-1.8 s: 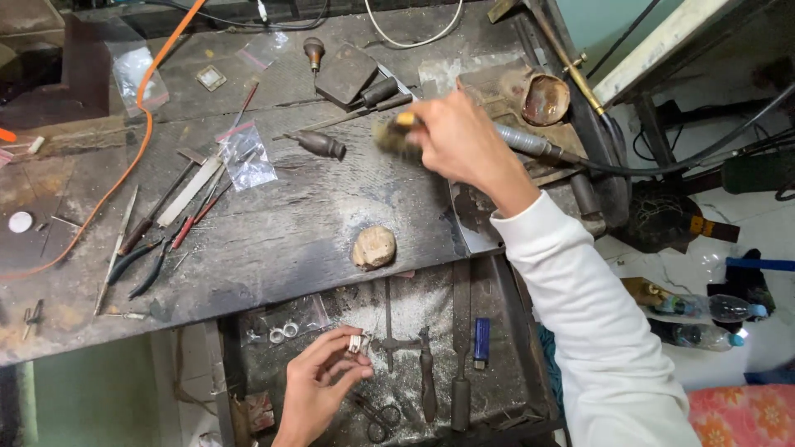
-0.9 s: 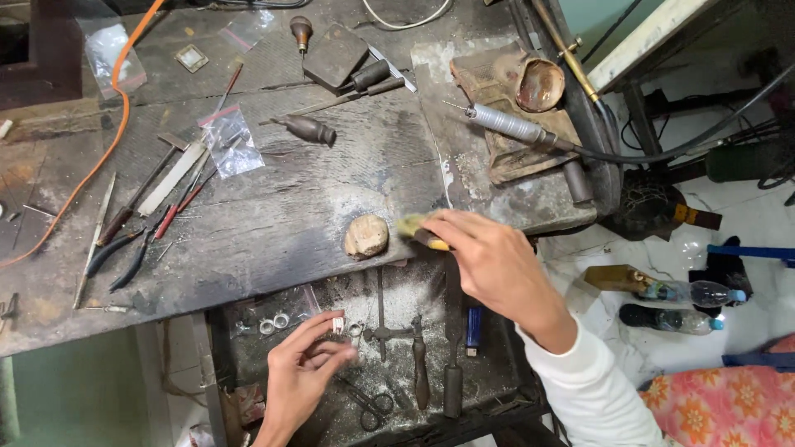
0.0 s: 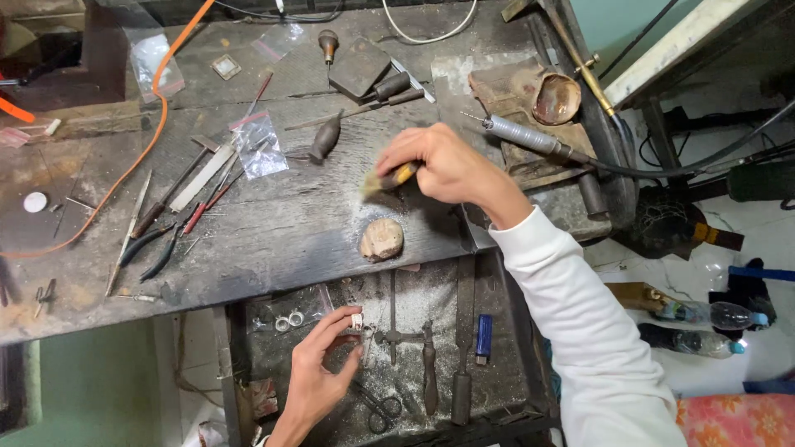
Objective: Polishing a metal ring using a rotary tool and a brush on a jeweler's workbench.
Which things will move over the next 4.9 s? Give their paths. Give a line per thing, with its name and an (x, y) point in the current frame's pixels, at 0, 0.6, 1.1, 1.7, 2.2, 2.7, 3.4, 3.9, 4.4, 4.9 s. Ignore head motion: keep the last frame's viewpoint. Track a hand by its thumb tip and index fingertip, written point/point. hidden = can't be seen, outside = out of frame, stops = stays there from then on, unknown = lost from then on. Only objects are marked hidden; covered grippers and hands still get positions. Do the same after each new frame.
yellow-handled bristle brush: (389, 179) (430, 232) (456, 206) (431, 279) (464, 160) (426, 204) (404, 161) (396, 149) (423, 242) (428, 267)
silver ring with square face: (356, 322) (356, 321) (349, 318) (348, 317) (351, 318) (356, 330) (363, 333) (365, 337) (358, 333) (350, 334)
left hand: (361, 346)/(361, 315) (363, 342)/(362, 318) (357, 339)/(354, 318) (354, 335)/(354, 318) (357, 336)/(357, 317) (361, 340)/(361, 336) (366, 345)/(362, 343) (367, 347)/(363, 346) (362, 346)/(357, 343) (353, 349)/(351, 318)
right hand: (421, 166)/(376, 174) (469, 233)/(416, 229) (484, 220)/(454, 197) (454, 287)/(432, 270) (487, 179)/(471, 148) (465, 208)/(414, 209) (431, 165)/(405, 158) (424, 149)/(397, 137) (444, 244)/(405, 259) (455, 289)/(405, 276)

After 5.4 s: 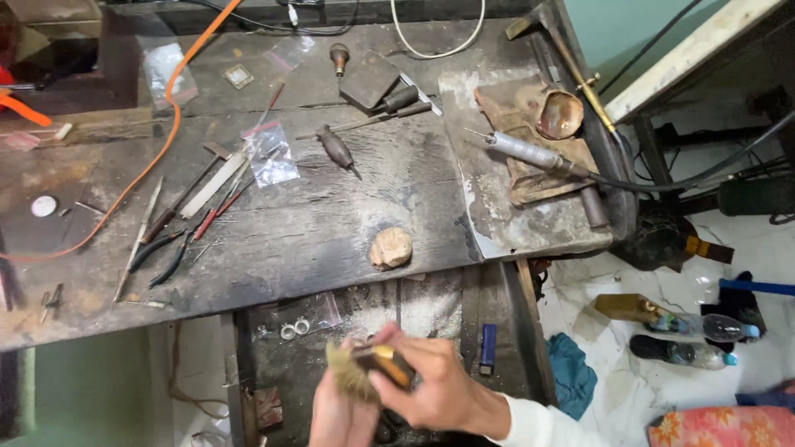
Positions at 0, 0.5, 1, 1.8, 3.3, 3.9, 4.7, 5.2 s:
yellow-handled bristle brush: (370, 365) (378, 151) (329, 203) hidden (353, 310) (356, 346) (375, 254) (387, 261)
silver ring with square face: (355, 349) (354, 356) (353, 356) (347, 350) (349, 354) (325, 342) (352, 360) (336, 353)
left hand: (332, 341)/(389, 332) (362, 364)/(361, 370) (357, 363)/(353, 365) (355, 359)/(339, 336) (354, 357)/(347, 345) (316, 338)/(346, 340) (355, 371)/(357, 352) (347, 361)/(340, 349)
right hand: (372, 374)/(373, 360) (406, 166)/(368, 145) (352, 191)/(324, 202) (373, 202)/(358, 195) (381, 297)/(379, 310) (385, 355)/(365, 342) (401, 247)/(372, 256) (414, 283)/(379, 281)

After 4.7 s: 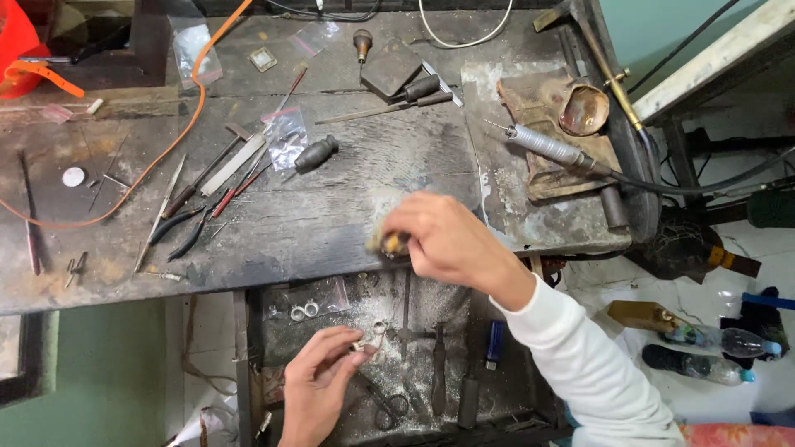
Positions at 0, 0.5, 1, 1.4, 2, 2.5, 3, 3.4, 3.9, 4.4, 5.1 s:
yellow-handled bristle brush: (388, 242) (399, 251) (402, 290) (445, 174) (426, 135) stops
silver ring with square face: (359, 344) (344, 337) (350, 302) (355, 270) (351, 260) (351, 244) (389, 197) (401, 213) (402, 215) (378, 205) (378, 205)
silver rotary tool handpiece: (548, 147) (548, 147) (548, 147) (548, 147) (548, 147) (548, 147) (546, 145) (544, 147) (529, 213) (520, 209) (488, 222)
flat pale metal file: (232, 165) (232, 165) (232, 165) (232, 165) (232, 165) (232, 165) (232, 165) (232, 165) (232, 165) (232, 165) (395, 213)
left hand: (361, 356)/(364, 337) (353, 345)/(348, 333) (368, 306)/(356, 272) (365, 277)/(352, 263) (364, 259)/(355, 246) (367, 245)/(353, 241) (393, 207)/(383, 171) (413, 215)/(405, 197) (411, 221)/(409, 207) (344, 190)/(342, 178) (384, 234)/(395, 227)
right hand: (414, 236)/(385, 242) (425, 272)/(390, 268) (429, 306)/(415, 279) (447, 161)/(468, 131) (514, 198)/(464, 212) (560, 253)/(502, 270) (552, 147)/(580, 126) (540, 141)/(542, 137) (508, 212)/(549, 218) (504, 208)/(540, 198) (476, 224)/(507, 213)

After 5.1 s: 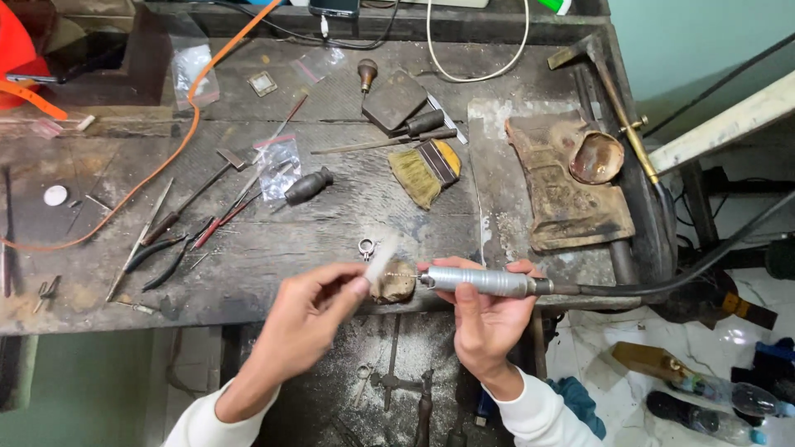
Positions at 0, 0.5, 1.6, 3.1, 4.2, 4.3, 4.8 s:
silver ring with square face: (366, 248) (366, 248) (400, 256) (397, 262) stops
silver rotary tool handpiece: (479, 282) (492, 274) (499, 263) (479, 277) stops
flat pale metal file: (379, 263) (301, 211) (233, 193) stops
left hand: (364, 287)/(378, 278) (294, 239)/(289, 224) (397, 263)/(402, 247) (390, 265)/(393, 261) stops
right hand: (465, 286)/(500, 274) (478, 277)/(513, 267) (489, 264)/(524, 253) (469, 283)/(498, 277) (457, 279)/(490, 275) stops

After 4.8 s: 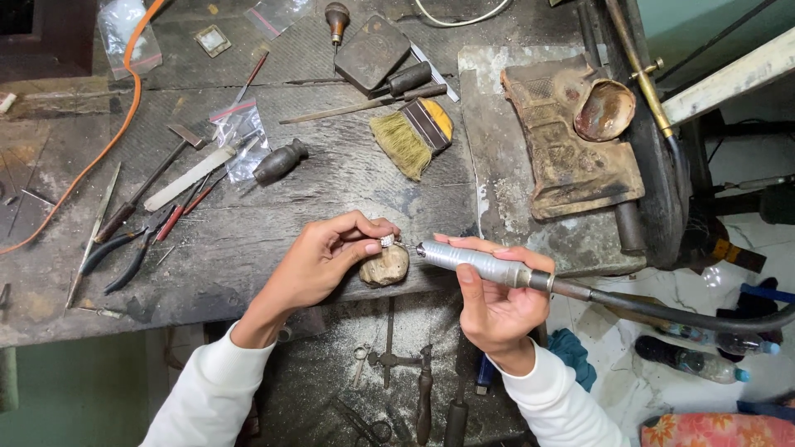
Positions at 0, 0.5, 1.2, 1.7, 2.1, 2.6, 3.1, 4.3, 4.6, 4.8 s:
right hand: (453, 264)/(491, 258) (445, 261)/(484, 250) (442, 261)/(477, 248) (437, 261)/(472, 244) (439, 263)/(471, 246) (454, 264)/(488, 253) (446, 262)/(479, 252) (430, 263)/(460, 249) stops

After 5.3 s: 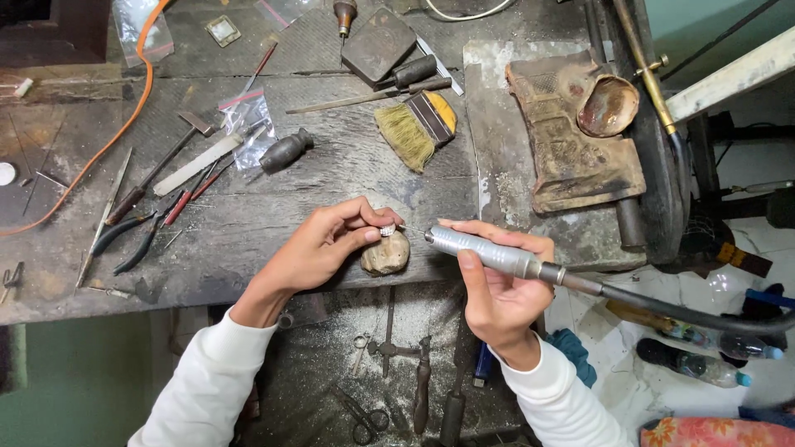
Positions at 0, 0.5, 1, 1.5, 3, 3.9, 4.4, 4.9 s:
silver rotary tool handpiece: (484, 252) (480, 251) (474, 253) (463, 253) (473, 251) (465, 250) (474, 254) (468, 251)
right hand: (456, 251)/(487, 238) (460, 253)/(492, 245) (453, 254)/(485, 246) (434, 256)/(461, 242) (450, 248)/(476, 238) (431, 253)/(458, 239) (448, 254)/(474, 244) (442, 253)/(470, 242)

